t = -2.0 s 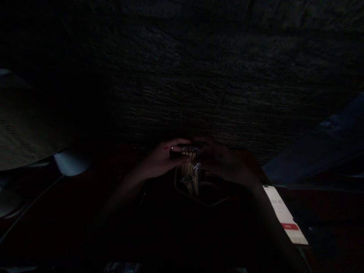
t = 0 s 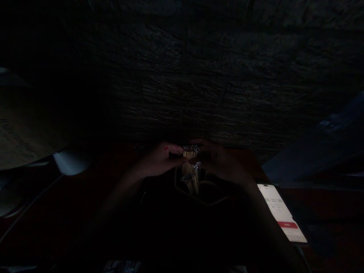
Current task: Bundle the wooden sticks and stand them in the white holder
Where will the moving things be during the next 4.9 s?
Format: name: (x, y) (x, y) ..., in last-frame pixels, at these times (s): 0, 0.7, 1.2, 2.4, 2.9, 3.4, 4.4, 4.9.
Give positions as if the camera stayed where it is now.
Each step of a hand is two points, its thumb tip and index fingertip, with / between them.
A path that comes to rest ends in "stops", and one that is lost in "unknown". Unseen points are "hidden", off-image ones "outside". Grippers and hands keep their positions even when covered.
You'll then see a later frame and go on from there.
bundle of wooden sticks: (192, 179) (192, 179) (192, 179) (194, 180) (194, 179) (202, 177) (206, 176) (206, 176)
left hand: (188, 160)/(190, 160) (189, 160)/(194, 157) (186, 159)/(189, 153) (194, 191)/(194, 184) (198, 183)/(197, 183) (208, 176)/(207, 169) (209, 175)/(212, 172) (207, 176)/(212, 173)
right hand: (192, 163)/(189, 144) (193, 164)/(189, 145) (195, 166)/(191, 143) (206, 184)/(197, 170) (198, 191)/(194, 183) (207, 185)/(205, 181) (210, 184)/(208, 176) (213, 189)/(207, 178)

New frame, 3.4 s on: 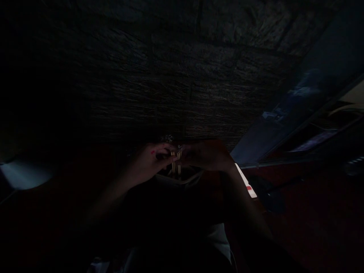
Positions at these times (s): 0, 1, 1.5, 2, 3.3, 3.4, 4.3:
left hand: (178, 157)/(179, 153) (180, 158)/(184, 156) (179, 159)/(184, 157) (178, 162)/(183, 156) (179, 162)/(184, 160) stops
right hand: (179, 164)/(178, 163) (182, 164)/(181, 160) (183, 165)/(179, 159) (184, 154)/(181, 152) (183, 154)/(180, 150) (183, 153)/(181, 149) (182, 157)/(179, 154)

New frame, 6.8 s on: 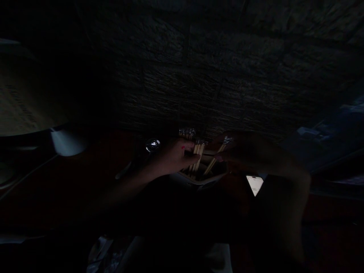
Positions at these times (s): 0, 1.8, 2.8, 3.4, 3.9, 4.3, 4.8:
left hand: (199, 157)/(203, 154) (199, 157)/(201, 158) (181, 161)/(181, 153) (201, 157)/(202, 153) (201, 159)/(199, 162) (204, 161)/(199, 160) (196, 158)/(194, 154)
right hand: (217, 157)/(210, 147) (202, 157)/(200, 152) (207, 164)/(203, 155) (201, 165)/(194, 158) (205, 167)/(198, 162) (202, 164)/(197, 161) (201, 162)/(196, 158)

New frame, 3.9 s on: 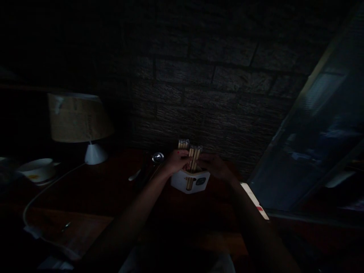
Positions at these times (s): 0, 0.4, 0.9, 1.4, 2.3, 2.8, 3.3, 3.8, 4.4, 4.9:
left hand: (194, 158)/(192, 159) (195, 159)/(192, 159) (190, 158)/(189, 156) (189, 159)/(190, 160) (191, 160)/(190, 160) (192, 161)/(191, 160) (192, 163)/(190, 159) (193, 163)/(190, 160) (193, 161)/(191, 159) (191, 165)/(190, 162)

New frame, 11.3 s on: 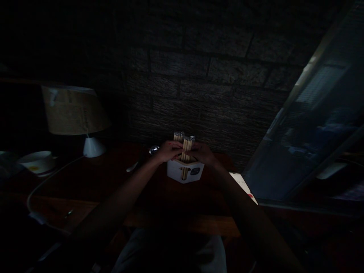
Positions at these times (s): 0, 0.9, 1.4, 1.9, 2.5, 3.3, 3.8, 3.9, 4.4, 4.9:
right hand: (185, 153)/(183, 149) (186, 149)/(184, 145) (185, 154)/(184, 148) (186, 153)/(184, 148) (186, 154)/(184, 149) (188, 153)/(186, 150) (189, 154)/(187, 151) (189, 154)/(187, 151) (190, 152)/(188, 149) (192, 150)/(192, 145)

